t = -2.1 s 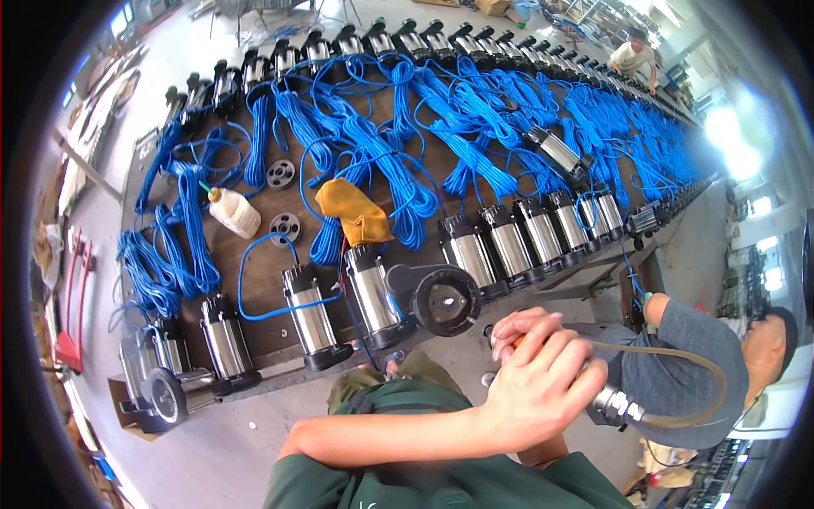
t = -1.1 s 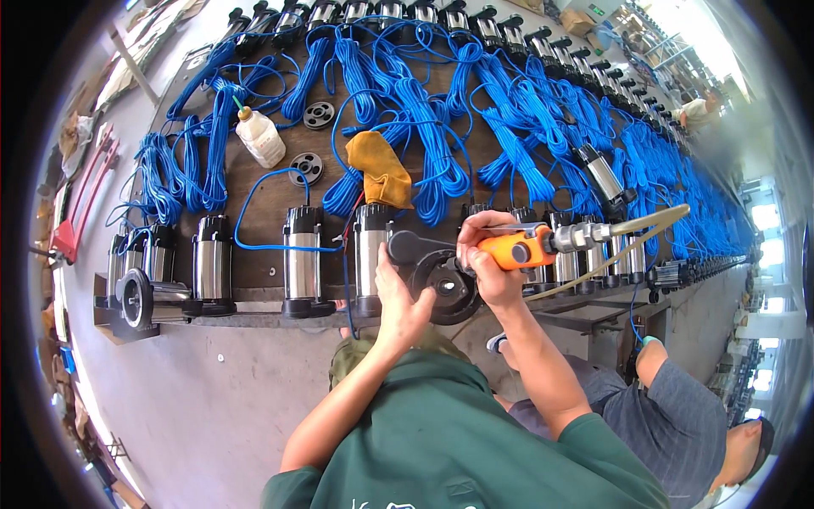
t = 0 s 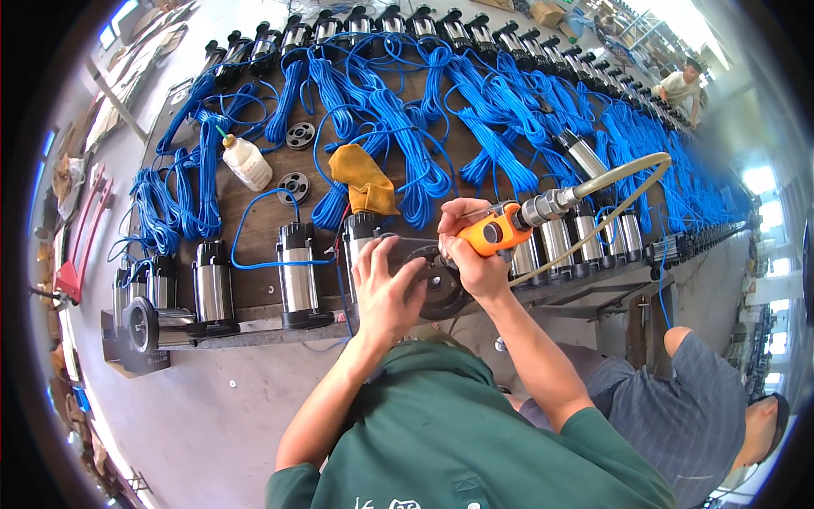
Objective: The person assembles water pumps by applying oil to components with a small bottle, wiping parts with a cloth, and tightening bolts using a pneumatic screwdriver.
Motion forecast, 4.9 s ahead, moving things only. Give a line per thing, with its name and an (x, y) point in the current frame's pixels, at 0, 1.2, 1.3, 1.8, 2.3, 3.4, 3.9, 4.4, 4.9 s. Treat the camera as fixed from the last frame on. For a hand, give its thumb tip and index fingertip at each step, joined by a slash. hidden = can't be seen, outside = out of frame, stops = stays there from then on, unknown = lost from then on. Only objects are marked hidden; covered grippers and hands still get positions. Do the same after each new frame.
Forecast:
orange pneumatic screwdriver: (496, 230) (519, 247) (527, 251) (529, 263) (520, 270) (527, 264) (538, 269) (548, 279) (539, 273)
left hand: (420, 284)/(421, 261) (421, 272)/(402, 244) (421, 273)/(403, 242) (421, 265)/(403, 234) (425, 265)/(406, 234) (447, 303)/(445, 256) (448, 290)/(450, 266) (447, 284)/(448, 277) (442, 293)/(447, 276)
right hand: (445, 236)/(448, 208) (466, 248)/(472, 218) (475, 253)/(479, 223) (480, 264)/(485, 235) (470, 273)/(475, 243) (479, 264)/(483, 234) (488, 268)/(494, 236) (500, 271)/(511, 241) (488, 263)/(501, 235)

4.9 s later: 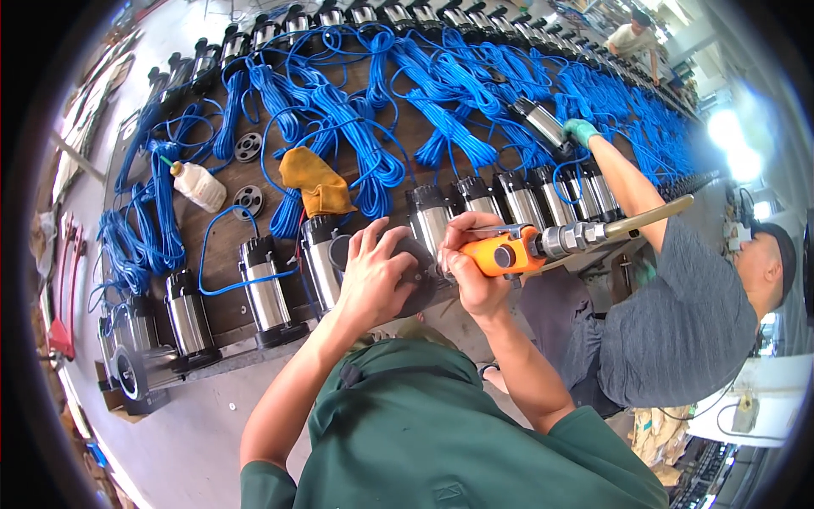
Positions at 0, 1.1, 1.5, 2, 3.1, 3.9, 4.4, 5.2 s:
orange pneumatic screwdriver: (504, 253) (494, 250) (506, 255) (453, 271) (456, 260) (476, 254) (441, 276) (501, 260)
left hand: (408, 286)/(411, 267) (415, 281)/(420, 269) (408, 285)/(418, 262) (378, 314)/(393, 263) (385, 300)/(395, 263) (386, 298)/(387, 257) (387, 288)/(388, 242) (395, 306)/(389, 283)
right hand: (447, 251)/(456, 219) (434, 255)/(434, 220) (446, 260)/(449, 223) (398, 284)/(397, 255) (401, 276)/(396, 243) (419, 270)/(421, 238) (395, 296)/(386, 274) (441, 274)/(442, 237)

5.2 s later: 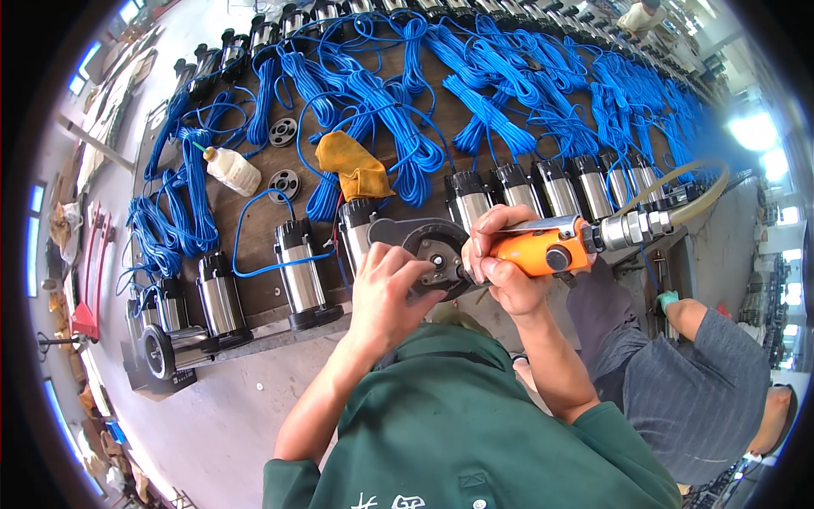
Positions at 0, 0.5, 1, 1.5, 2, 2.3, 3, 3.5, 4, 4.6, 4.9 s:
orange pneumatic screwdriver: (544, 248) (566, 240) (569, 239) (577, 234) (580, 245) (588, 253) (583, 258) (590, 256) (572, 253) (578, 265) (581, 268)
small round metal impeller: (436, 261) (436, 261) (436, 261) (436, 261) (436, 261) (435, 261) (424, 261) (380, 232) (214, 284) (339, 270) (337, 271)
left hand: (434, 292)/(429, 268) (418, 289)/(416, 277) (414, 286)/(406, 278) (414, 266)/(410, 246) (428, 240)/(424, 238) (426, 272)/(437, 244) (418, 282)/(427, 246) (375, 253)/(383, 200) (222, 298)/(208, 270) (337, 289)/(336, 257) (336, 288)/(335, 256)
right hand: (484, 260)/(487, 222) (504, 248)/(514, 209) (518, 241)/(525, 212) (532, 235)/(540, 207) (541, 241)/(548, 217) (549, 247)/(559, 224) (545, 251)/(558, 231) (554, 255)/(557, 231) (541, 253)/(543, 230) (548, 267)/(552, 243) (548, 272)/(554, 250)

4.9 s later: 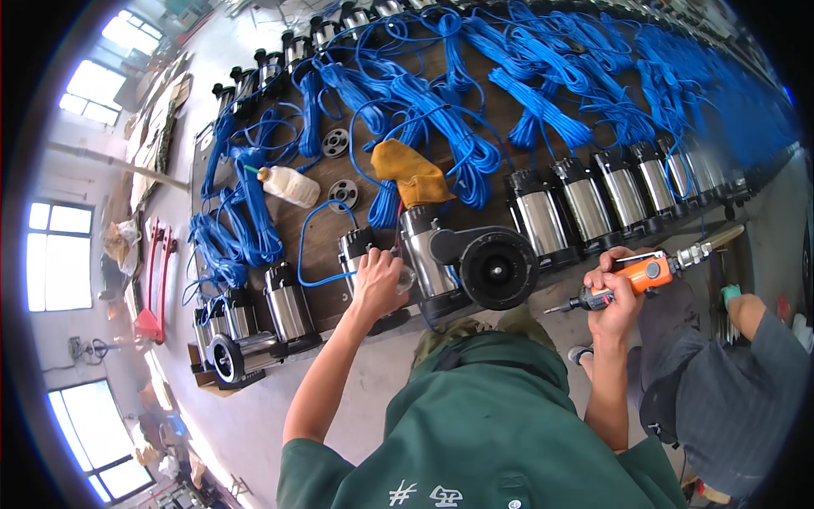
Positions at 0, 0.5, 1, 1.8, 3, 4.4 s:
orange pneumatic screwdriver: (640, 274) (631, 294) (623, 337) (641, 320) (640, 263) (542, 202)
small round metal impeller: (402, 276) (474, 183) (554, 211) (525, 177) hidden hidden
left hand: (402, 293)/(399, 263) (476, 205)/(474, 168) (557, 225)/(550, 199) (543, 189)/(537, 174) (488, 284)/(485, 265) (378, 475)/(371, 476)
right hand: (608, 278)/(613, 254) (612, 289)/(622, 271) (626, 316)/(638, 304) (631, 302)/(645, 289) (605, 257)/(616, 229) (561, 152)/(561, 142)

